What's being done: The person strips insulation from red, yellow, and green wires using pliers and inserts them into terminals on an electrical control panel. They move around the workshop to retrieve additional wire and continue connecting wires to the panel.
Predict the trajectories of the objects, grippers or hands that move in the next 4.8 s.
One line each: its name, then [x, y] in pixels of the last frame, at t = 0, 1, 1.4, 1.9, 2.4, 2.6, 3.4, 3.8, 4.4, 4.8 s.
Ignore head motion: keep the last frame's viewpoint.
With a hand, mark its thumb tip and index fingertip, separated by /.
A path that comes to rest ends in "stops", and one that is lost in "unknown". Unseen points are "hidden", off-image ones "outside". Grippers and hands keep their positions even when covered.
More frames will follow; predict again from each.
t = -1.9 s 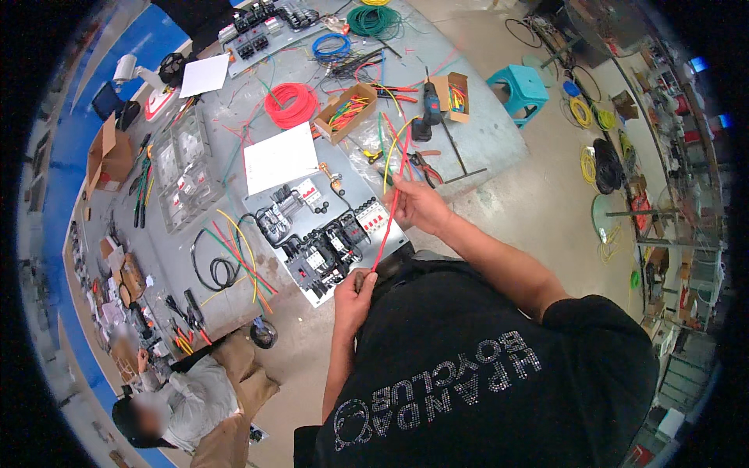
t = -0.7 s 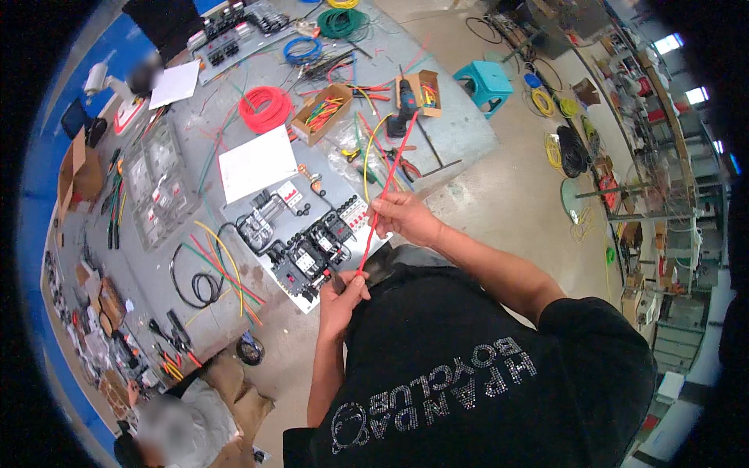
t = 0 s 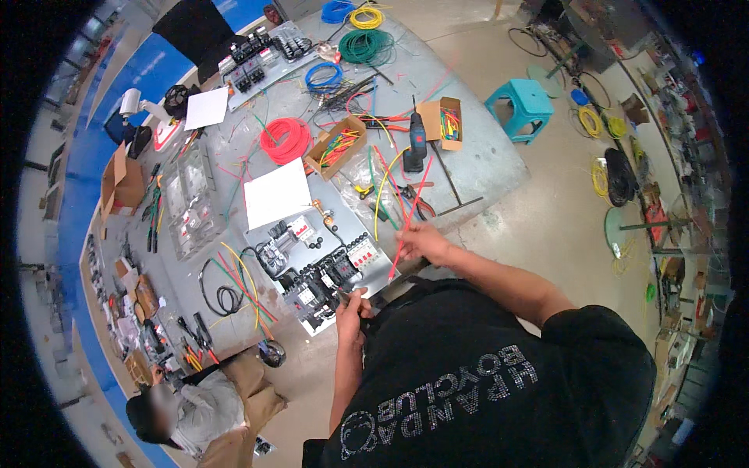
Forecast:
thick red wire: [411, 215] [395, 192] stops
dark cable cutter pliers: [350, 301] [373, 272] [369, 256] [405, 253] [456, 261] [452, 257] [436, 242] [435, 273] stops
thick red wire: [246, 288] [246, 288] [246, 288] [246, 288] [248, 285] [248, 288] [303, 268] stops
left hand: [359, 291]/[366, 290] [367, 261]/[381, 253] [360, 248]/[373, 240] [290, 313]/[291, 314] [285, 317]/[282, 320] [286, 317]/[287, 315] [321, 326]/[322, 322] stops
right hand: [398, 234]/[398, 239] [400, 273]/[386, 260] [389, 286]/[371, 244] [403, 269]/[397, 260] [448, 257]/[448, 262] [444, 254]/[444, 259] [426, 243]/[426, 247] [425, 275]/[424, 278] [424, 270]/[425, 272] [426, 270]/[427, 272]

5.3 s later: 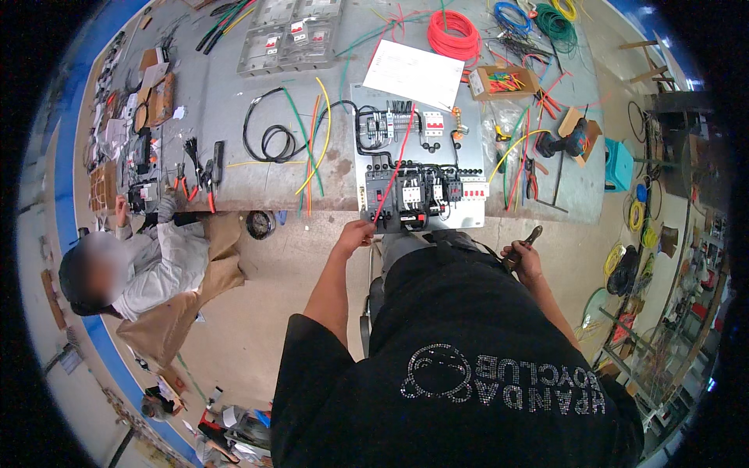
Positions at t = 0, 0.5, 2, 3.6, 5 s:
thick red wire: [398, 164] [398, 165] [395, 169] [394, 169] [298, 149]
left hand: [373, 224]/[374, 229] [372, 216]/[372, 229] [370, 219]/[374, 225] [371, 220]/[372, 230] [328, 219]/[328, 223]

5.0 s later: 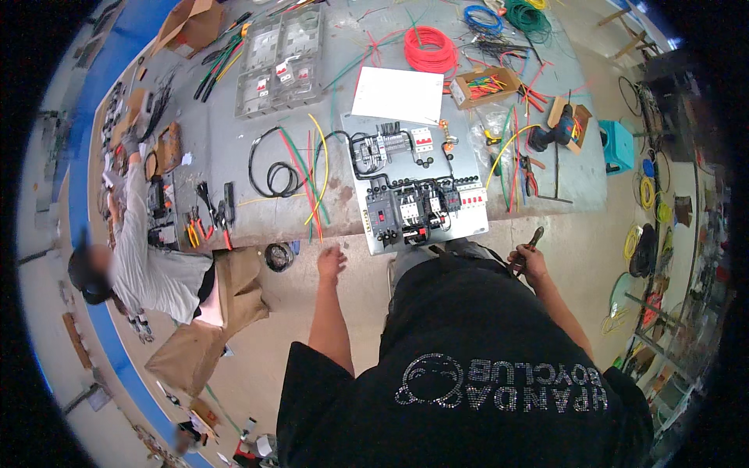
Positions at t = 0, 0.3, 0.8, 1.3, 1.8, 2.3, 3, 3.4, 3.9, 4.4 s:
dark cable cutter pliers: [529, 248] [530, 264] [531, 261] [530, 258] [528, 257] [527, 254] [523, 247] [524, 239] [522, 208] [515, 200]
left hand: [338, 244]/[339, 248] [389, 270]/[388, 274] [355, 252]/[355, 255] [369, 262]/[369, 265] [366, 258]/[366, 261] [366, 255]/[366, 258] [369, 262]/[368, 266] [374, 263]/[374, 266] [397, 274]/[397, 277] [490, 185]/[479, 178]
right hand: [519, 246]/[517, 248] [522, 258]/[520, 260] [523, 256]/[520, 257] [524, 252]/[521, 256] [521, 251]/[518, 253] [519, 252]/[517, 254] [513, 247]/[514, 251] [514, 239]/[515, 245] [512, 208]/[514, 215] [505, 201]/[508, 204]

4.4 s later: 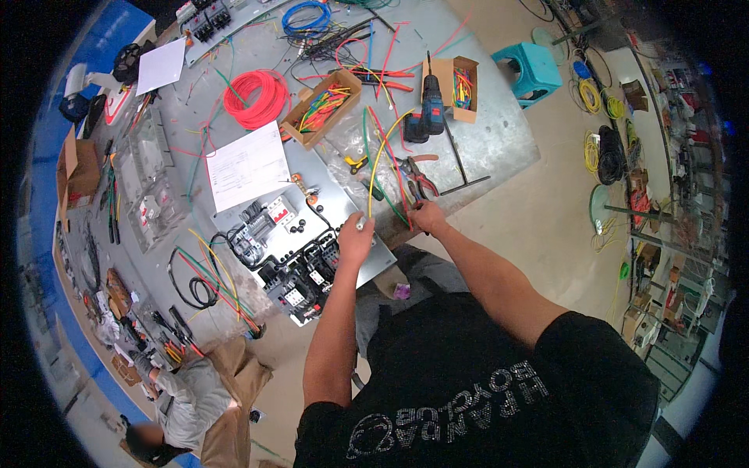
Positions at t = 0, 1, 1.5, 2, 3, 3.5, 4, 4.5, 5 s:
dark cable cutter pliers: [419, 204] [401, 200] [424, 170] [422, 165] hidden hidden [425, 168] stops
long thin red wire: hidden [190, 152] [190, 152] [196, 138] [314, 165] [342, 126] [359, 116] [358, 122] [351, 78]
left hand: [371, 220]/[360, 214] [369, 223]/[370, 221] [190, 183]/[212, 176] [213, 151]/[216, 149] [360, 183]/[378, 176] [400, 183]/[419, 183] [412, 196]/[425, 205] [396, 241]/[399, 248] [342, 267]/[350, 262]
right hand: [407, 213]/[414, 210] [396, 213]/[403, 205] [421, 182]/[430, 180] [425, 177]/[431, 163] [326, 164]/[323, 173] [324, 103]/[317, 114] [343, 89]/[340, 100] [342, 84]/[341, 93] [321, 53]/[316, 64]

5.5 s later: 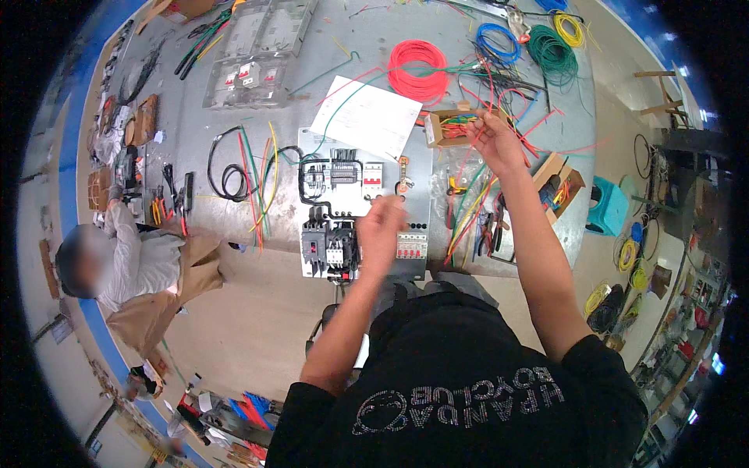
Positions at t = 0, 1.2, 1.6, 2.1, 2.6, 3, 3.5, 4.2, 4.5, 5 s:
long thin red wire: [497, 115] [481, 102] [481, 102] hidden hidden hidden hidden hidden hidden hidden
short thin red wire: [339, 89] [323, 92] [285, 105] [436, 253] [422, 248] [427, 252] [418, 236] [405, 223] [397, 220] [407, 221]
left hand: [398, 202]/[404, 204] [313, 118]/[307, 118] [289, 127]/[291, 130] [448, 258]/[447, 262] [388, 230]/[388, 230] [396, 234]/[390, 243] [379, 199]/[387, 207] [395, 207]/[399, 211] [386, 203]/[390, 209] [378, 198]/[378, 201]
right hand: [489, 113]/[479, 113] [474, 247]/[471, 246] [453, 229]/[451, 225] [434, 246]/[436, 247] [449, 268]/[453, 265] [460, 276]/[463, 273] [444, 261]/[448, 257] [405, 229]/[410, 235] [400, 224]/[405, 229] [438, 240]/[439, 236]

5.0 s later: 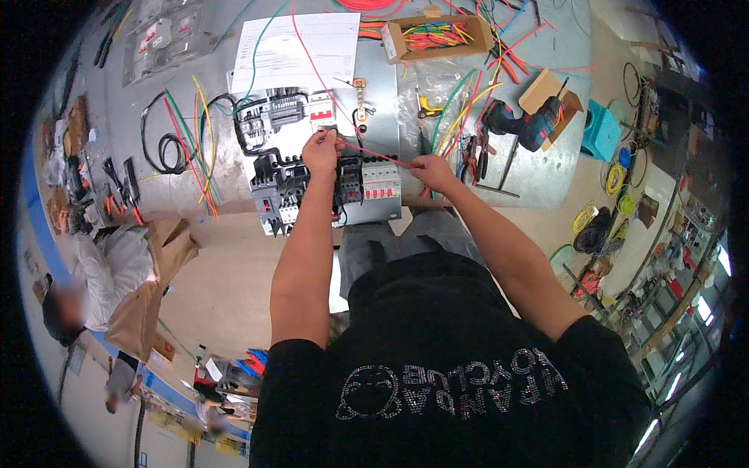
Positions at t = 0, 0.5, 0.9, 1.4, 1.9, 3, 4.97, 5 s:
left hand: [334, 131]/[335, 134] [338, 129]/[337, 131] [338, 128]/[339, 130] [339, 130]/[338, 131] [334, 127]/[337, 132] [332, 128]/[333, 128] [365, 138]/[372, 141] [366, 139]/[373, 141]
right hand: [411, 171]/[412, 166] [422, 173]/[423, 169] [420, 181]/[419, 175] [421, 189]/[421, 185] [421, 188]/[420, 185] [402, 184]/[404, 183] [384, 160]/[383, 160] [386, 161]/[384, 161]

